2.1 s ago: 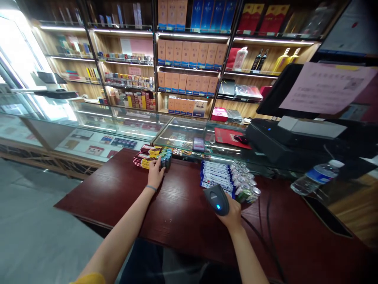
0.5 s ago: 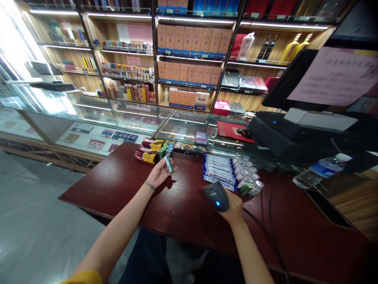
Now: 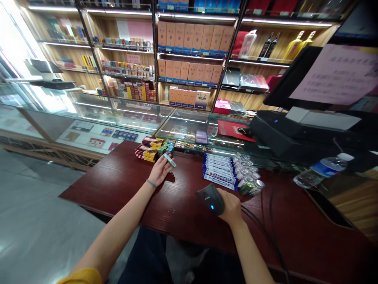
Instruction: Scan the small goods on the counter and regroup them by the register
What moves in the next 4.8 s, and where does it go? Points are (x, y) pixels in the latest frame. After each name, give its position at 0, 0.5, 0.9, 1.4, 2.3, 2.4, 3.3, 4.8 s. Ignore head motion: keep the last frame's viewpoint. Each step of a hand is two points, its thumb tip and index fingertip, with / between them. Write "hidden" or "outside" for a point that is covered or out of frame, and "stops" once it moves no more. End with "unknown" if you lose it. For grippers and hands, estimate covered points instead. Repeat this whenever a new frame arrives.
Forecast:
dark gray handheld barcode scanner: (212, 199) (209, 202) (213, 198) (254, 211) (301, 237) (301, 237) (218, 191) (201, 190)
green mint tin with blue lid: (170, 161) (169, 161) (171, 164) (208, 173) (247, 190) stops
green mint tin with green lid: hidden hidden hidden hidden hidden hidden (166, 157) (176, 165)
left hand: (167, 158)/(167, 154) (167, 158)/(167, 153) (171, 161)/(168, 159) (213, 175)/(208, 168) (254, 198)/(250, 189) (252, 198)/(248, 189) (167, 165)/(163, 158) (172, 161)/(173, 158)
right hand: (217, 199)/(214, 189) (214, 202)/(211, 193) (216, 200)/(214, 191) (255, 216)/(258, 202) (299, 243)/(310, 230) (299, 243)/(309, 229) (219, 197)/(224, 187) (204, 195)/(205, 184)

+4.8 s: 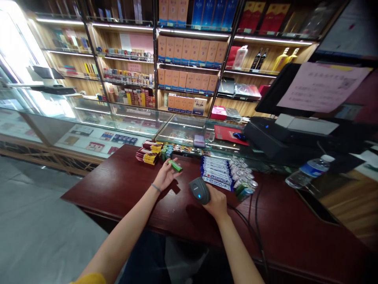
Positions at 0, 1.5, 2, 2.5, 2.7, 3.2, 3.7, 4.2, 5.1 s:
dark gray handheld barcode scanner: (200, 190) (205, 196) (260, 213) (292, 228) (300, 231) (303, 230) (298, 228) (278, 221) (216, 196)
green mint tin with green lid: (176, 166) (179, 170) (227, 188) (255, 202) (266, 199) (259, 195) (256, 193) stops
left hand: (172, 163)/(173, 160) (179, 169)/(178, 161) (229, 189)/(225, 179) (256, 207)/(257, 199) (265, 204)/(273, 196) (259, 199)/(264, 194) (257, 197)/(260, 191) (224, 178)/(223, 173) (168, 160)/(168, 151)
right hand: (203, 194)/(203, 184) (207, 200)/(208, 190) (262, 220)/(266, 209) (292, 236)/(298, 225) (299, 239)/(306, 229) (301, 238)/(307, 227) (297, 236)/(303, 225) (279, 228)/(284, 215) (220, 199)/(220, 189)

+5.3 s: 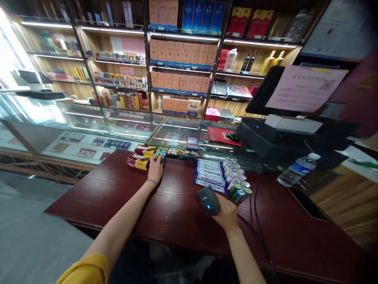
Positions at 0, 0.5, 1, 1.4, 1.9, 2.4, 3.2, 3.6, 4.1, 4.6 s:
dark gray handheld barcode scanner: (209, 200) (208, 201) (206, 203) (206, 203) (205, 203) (201, 208) (242, 219) (274, 231) (276, 230) (271, 229)
green mint tin with blue lid: (163, 158) (167, 164) (176, 174) (175, 172) (175, 171) (174, 173) (202, 179) (244, 202) (240, 197) (238, 197)
left hand: (162, 164)/(163, 154) (167, 163)/(164, 157) (174, 170)/(176, 166) (173, 167)/(177, 165) (172, 166)/(176, 166) (172, 167)/(175, 167) (203, 182)/(200, 174) (245, 211)/(243, 201) (240, 204)/(238, 199) (228, 198)/(225, 188)
right hand: (213, 203)/(213, 194) (213, 203)/(213, 194) (211, 207)/(211, 196) (211, 206)/(210, 196) (208, 206)/(209, 194) (203, 212)/(205, 200) (244, 225)/(245, 213) (276, 240)/(280, 229) (278, 238)/(280, 226) (273, 237)/(278, 225)

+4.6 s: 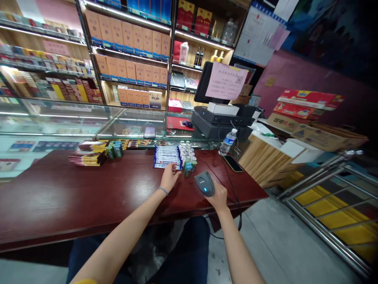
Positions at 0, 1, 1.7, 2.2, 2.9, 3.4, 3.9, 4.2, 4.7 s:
dark gray handheld barcode scanner: (204, 183) (170, 183) (170, 183) (168, 184) (163, 192) (172, 186) (199, 182) (209, 182) (219, 184)
green mint tin with green lid: (110, 152) (110, 151) (120, 153) (137, 165) (141, 166) (144, 166) (168, 171) (181, 174) (198, 169)
left hand: (179, 172)/(177, 165) (115, 157)/(111, 145) (116, 152)/(116, 149) (138, 160)/(142, 158) (140, 162)/(144, 161) (144, 164)/(146, 159) (172, 170)/(167, 163) (185, 171)/(183, 165) (200, 173)/(201, 167)
right hand: (205, 188)/(208, 179) (173, 184)/(173, 176) (174, 184)/(173, 176) (172, 186)/(171, 176) (169, 194)/(166, 186) (176, 188)/(175, 179) (200, 187)/(202, 178) (209, 187)/(212, 177) (218, 189)/(222, 180)

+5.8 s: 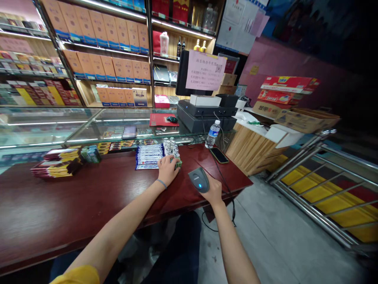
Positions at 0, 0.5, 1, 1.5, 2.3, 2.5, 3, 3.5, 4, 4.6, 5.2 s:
dark gray handheld barcode scanner: (199, 179) (192, 181) (161, 184) (147, 186) (149, 183) (146, 184) (142, 194) (144, 191) (168, 184) (188, 181) (195, 184)
green mint tin with blue lid: hidden (92, 155) (92, 155) (89, 155) (105, 162) (110, 168) (112, 174) (114, 172) (130, 173) (165, 170) (172, 173)
left hand: (178, 168)/(179, 162) (159, 164)/(156, 157) (90, 168)/(87, 164) (94, 162)/(86, 152) (102, 161)/(97, 157) (106, 167)/(108, 161) (110, 170)/(113, 165) (112, 170)/(116, 166) (134, 175)/(132, 164) (166, 175)/(163, 168) (172, 178)/(169, 173)
right hand: (200, 184)/(201, 176) (193, 184)/(194, 174) (165, 184)/(164, 176) (154, 185)/(150, 177) (153, 183)/(152, 175) (151, 185)/(150, 176) (145, 196)/(144, 187) (148, 194)/(147, 184) (171, 188)/(170, 177) (189, 185)/(190, 175) (196, 187)/(197, 178)

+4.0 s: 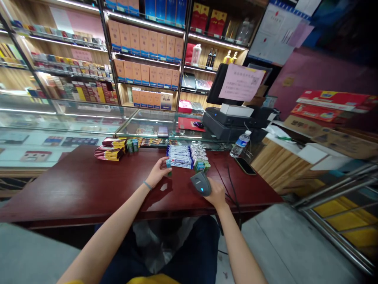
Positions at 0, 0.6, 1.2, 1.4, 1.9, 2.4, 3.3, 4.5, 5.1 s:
dark gray handheld barcode scanner: (201, 183) (220, 184) (227, 188) (227, 188) (226, 187) (206, 184) (173, 171) stops
green mint tin with blue lid: (169, 166) (196, 169) (203, 174) stops
green mint tin with green lid: hidden hidden (130, 147) (130, 147) (130, 147) (130, 147) (130, 147) (139, 152) (143, 161)
left hand: (172, 169)/(169, 159) (196, 175)/(194, 168) (201, 178)/(199, 173) (202, 178)/(201, 173) (201, 177)/(199, 172) (171, 165)/(168, 160) (130, 156)/(127, 149) (133, 150)/(131, 148) (140, 155)/(141, 152)
right hand: (203, 187)/(204, 177) (221, 188)/(223, 178) (228, 191)/(230, 182) (228, 192)/(229, 183) (227, 191)/(229, 183) (210, 187)/(210, 178) (176, 173)/(176, 166) stops

